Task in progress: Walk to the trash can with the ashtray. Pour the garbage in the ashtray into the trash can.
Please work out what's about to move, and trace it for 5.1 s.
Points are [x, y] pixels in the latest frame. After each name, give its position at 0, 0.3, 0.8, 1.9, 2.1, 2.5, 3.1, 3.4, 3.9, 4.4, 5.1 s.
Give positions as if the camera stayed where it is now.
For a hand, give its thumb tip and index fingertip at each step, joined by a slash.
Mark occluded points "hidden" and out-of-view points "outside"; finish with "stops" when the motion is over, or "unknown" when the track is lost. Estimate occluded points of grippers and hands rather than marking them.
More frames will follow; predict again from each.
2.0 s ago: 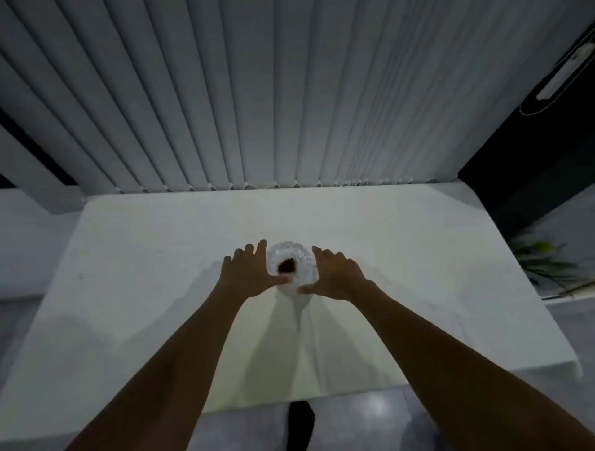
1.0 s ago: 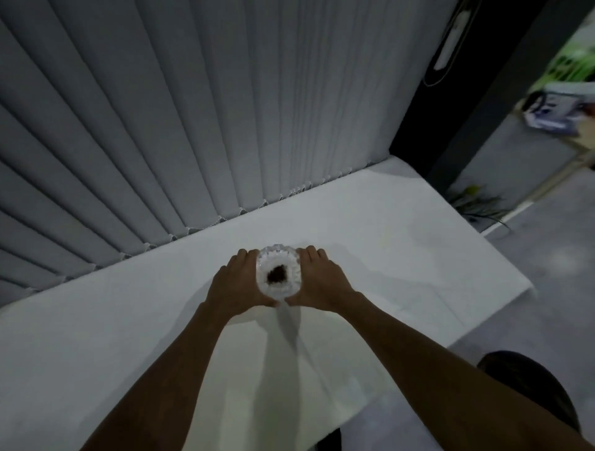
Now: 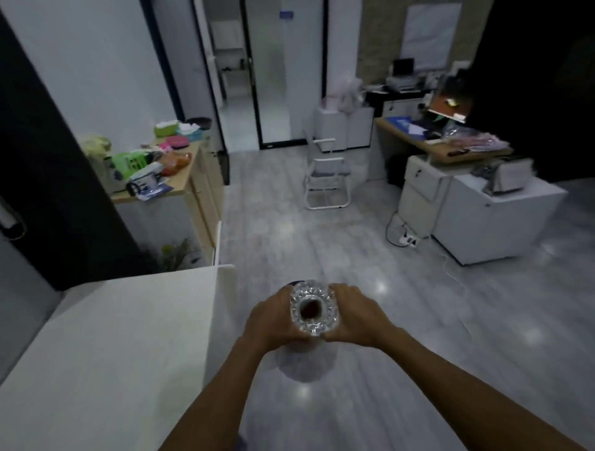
clear glass ashtray: [313, 308] [455, 326] outside outside outside outside [387, 304] [347, 286] [327, 291] [309, 306] [305, 303]
left hand: [326, 338]/[313, 290] [465, 371]/[449, 307] outside outside outside outside [395, 328]/[387, 292] [353, 306]/[344, 275] [335, 306]/[322, 285] [313, 317]/[303, 301] [307, 311]/[298, 300]
right hand: [312, 337]/[318, 293] [457, 362]/[464, 317] outside outside outside outside [390, 325]/[396, 295] [348, 303]/[352, 278] [331, 305]/[336, 285] [313, 316]/[316, 299] [310, 311]/[310, 298]

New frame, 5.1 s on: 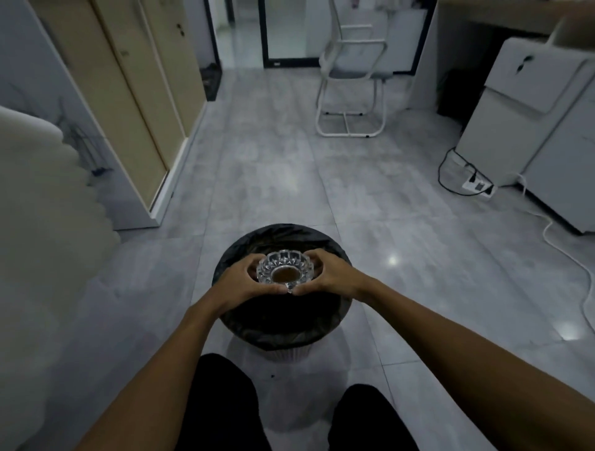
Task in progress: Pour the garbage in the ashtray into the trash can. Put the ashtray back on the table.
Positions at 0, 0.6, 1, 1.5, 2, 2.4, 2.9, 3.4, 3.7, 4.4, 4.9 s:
clear glass ashtray: [285, 270] [281, 278] [290, 278] [298, 265] [290, 270] [268, 276] [261, 314] [260, 321] [268, 292] [280, 279] [280, 276]
left hand: [288, 293]/[270, 262] [279, 249]/[265, 287] [284, 253]/[285, 301] [286, 252]/[290, 292] [259, 255]/[245, 266] [233, 266]/[228, 259] [233, 266]/[229, 258] [233, 266]/[231, 257] [242, 269]/[224, 253] [264, 259]/[272, 266] [286, 308]/[263, 261]
right hand: [295, 293]/[302, 259] [288, 247]/[296, 289] [281, 252]/[309, 270] [284, 245]/[296, 258] [271, 269]/[297, 255] [270, 303]/[264, 251] [280, 330]/[242, 286] [275, 336]/[234, 297] [271, 322]/[259, 262] [280, 304]/[291, 257] [288, 308]/[293, 256]

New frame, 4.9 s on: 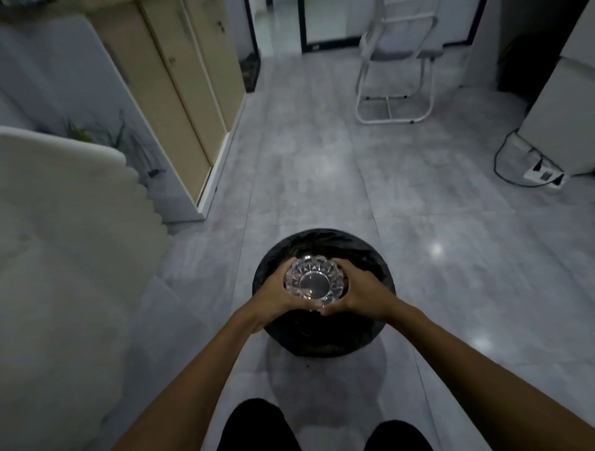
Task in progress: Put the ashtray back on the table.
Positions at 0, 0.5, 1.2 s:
clear glass ashtray: [315, 282] [311, 200] hidden
left hand: [321, 314]/[299, 264] [331, 258]/[295, 187] unknown
right hand: [323, 314]/[328, 262] [312, 244]/[321, 165] unknown

